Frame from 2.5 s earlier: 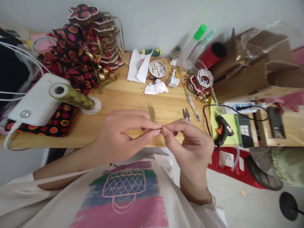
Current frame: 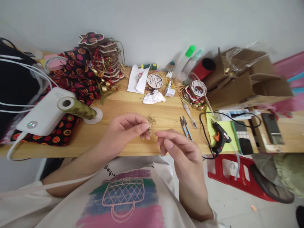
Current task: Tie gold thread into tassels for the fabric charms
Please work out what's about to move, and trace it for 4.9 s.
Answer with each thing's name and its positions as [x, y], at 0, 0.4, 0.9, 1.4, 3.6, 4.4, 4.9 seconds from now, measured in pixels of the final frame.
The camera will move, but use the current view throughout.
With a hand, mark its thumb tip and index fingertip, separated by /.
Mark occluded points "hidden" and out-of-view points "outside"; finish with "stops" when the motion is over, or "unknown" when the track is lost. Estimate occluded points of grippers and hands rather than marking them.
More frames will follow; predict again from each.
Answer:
gold thread tassel bundle: [151, 123] [139, 119] [122, 114] [114, 114] [142, 116] [136, 110] [137, 114]
thin gold tying strand: hidden hidden hidden hidden [154, 144] [147, 128] [144, 130]
left hand: [154, 126]/[149, 133] [140, 121]/[136, 129] [123, 118]/[121, 125] [114, 119]/[113, 126] [144, 117]/[141, 127] [137, 119]/[140, 123] [133, 121]/[137, 119]
right hand: [164, 141]/[156, 134] [163, 107]/[160, 105] [141, 102]/[143, 96] unknown

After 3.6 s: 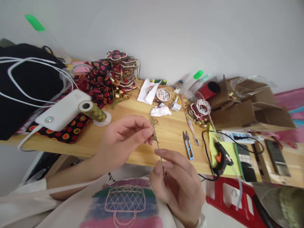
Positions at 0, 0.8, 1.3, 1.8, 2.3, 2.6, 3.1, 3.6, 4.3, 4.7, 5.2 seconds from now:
gold thread tassel bundle: [154, 128] [149, 122] [149, 125] [150, 127] [150, 130] [151, 131] [152, 133] [153, 137] [155, 134] [155, 134] [163, 142]
thin gold tying strand: [160, 155] [155, 139] [152, 140] [151, 141] [151, 145] [151, 147] [152, 149] [151, 150] [153, 147] [152, 149] [158, 151]
left hand: [156, 129]/[151, 138] [148, 130]/[151, 134] [145, 131]/[149, 130] [146, 130]/[152, 130] [145, 132]/[146, 131] [146, 135]/[148, 134] [147, 139]/[151, 138] [148, 142]/[154, 142] [154, 137]/[155, 140] [156, 139]/[159, 142] [163, 142]/[166, 144]
right hand: [157, 164]/[157, 165] [155, 148]/[153, 139] [150, 152]/[150, 144] [150, 154]/[150, 147] [149, 158]/[148, 152] [150, 161]/[150, 154] [151, 162]/[151, 156] [148, 161]/[150, 156] [150, 159]/[150, 155] [149, 161]/[151, 157] [152, 162]/[155, 160]

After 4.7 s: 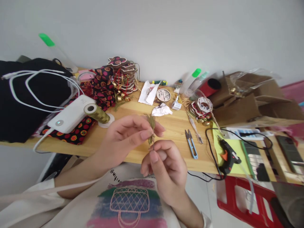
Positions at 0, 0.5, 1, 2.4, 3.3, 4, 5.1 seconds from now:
gold thread tassel bundle: [152, 129] [159, 136] [178, 144] [190, 151] [189, 154] stops
thin gold tying strand: [152, 145] [157, 146] [167, 149] [179, 152] [176, 154] stops
left hand: [152, 133]/[155, 135] [160, 135]/[162, 137] [176, 138]/[180, 139] [186, 142]/[186, 144] [183, 142]/[187, 147] [182, 145]/[186, 150] [181, 143]/[183, 148]
right hand: [149, 156]/[151, 152] [152, 157]/[155, 155] [163, 159]/[168, 158] [173, 163]/[177, 163] [171, 166]/[172, 165] [169, 167]/[172, 165] [168, 167]/[172, 164]

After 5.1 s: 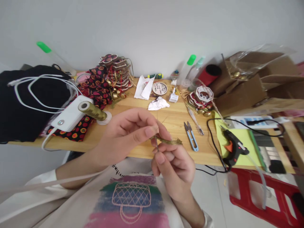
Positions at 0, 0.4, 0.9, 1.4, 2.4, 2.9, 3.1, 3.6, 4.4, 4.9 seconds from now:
gold thread tassel bundle: [167, 141] [167, 139] [169, 138] [169, 135] [168, 133] [167, 131] [166, 131] [166, 132] [165, 134] [163, 135]
thin gold tying strand: [157, 142] [157, 141] [158, 139] [159, 138] [161, 137] [160, 136] stops
left hand: [158, 128]/[160, 133] [159, 126]/[160, 131] [161, 126]/[161, 131] [162, 124]/[161, 129] [163, 121]/[162, 127] [165, 121]/[162, 126] [165, 120]/[163, 125] [165, 121]/[161, 125] [165, 123]/[160, 127] [163, 120]/[158, 128]
right hand: [155, 156]/[157, 153] [155, 155]/[158, 153] [157, 151]/[157, 151] [160, 148]/[159, 149] [162, 145]/[160, 147] [161, 142]/[160, 145] [161, 141]/[160, 143] [162, 140]/[160, 142] [162, 143]/[159, 144] [163, 146]/[162, 146]

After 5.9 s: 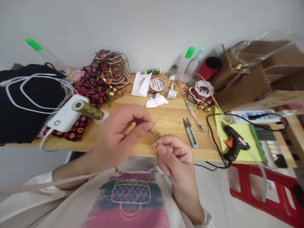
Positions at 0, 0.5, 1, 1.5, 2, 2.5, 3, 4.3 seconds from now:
gold thread tassel bundle: [155, 134] [153, 132] [151, 132] [149, 131] [147, 132] [144, 139] [147, 137] [146, 141]
thin gold tying strand: [154, 125] [153, 127] [151, 127] [151, 127] [150, 128] [149, 130] [148, 131] [149, 135]
left hand: [151, 121]/[153, 125] [153, 121]/[152, 126] [152, 121]/[151, 124] [152, 124]/[150, 126] [152, 125]/[151, 118] [147, 131]/[151, 125] [144, 129]/[152, 123] [147, 131]/[149, 135]
right hand: [158, 144]/[155, 146] [154, 143]/[153, 140] [153, 142]/[152, 133] [153, 141]/[149, 131] [151, 140]/[149, 133] [151, 138]/[148, 138] [150, 139]/[147, 137] [150, 146]/[150, 144]

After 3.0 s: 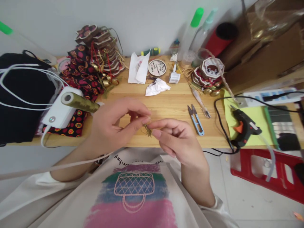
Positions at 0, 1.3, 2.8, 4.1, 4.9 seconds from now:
gold thread tassel bundle: [148, 130] [148, 135] [150, 135] [150, 134] [151, 136]
thin gold tying strand: [149, 123] [151, 128] [152, 124] [154, 125] [153, 128]
left hand: [145, 120]/[153, 113] [148, 123]/[151, 129] [148, 121]/[159, 130] [150, 126]/[152, 131] [152, 130]/[151, 141]
right hand: [152, 132]/[149, 129] [153, 140]/[152, 138] [156, 137]/[154, 138] [159, 144]/[155, 137] [161, 147]/[152, 139]

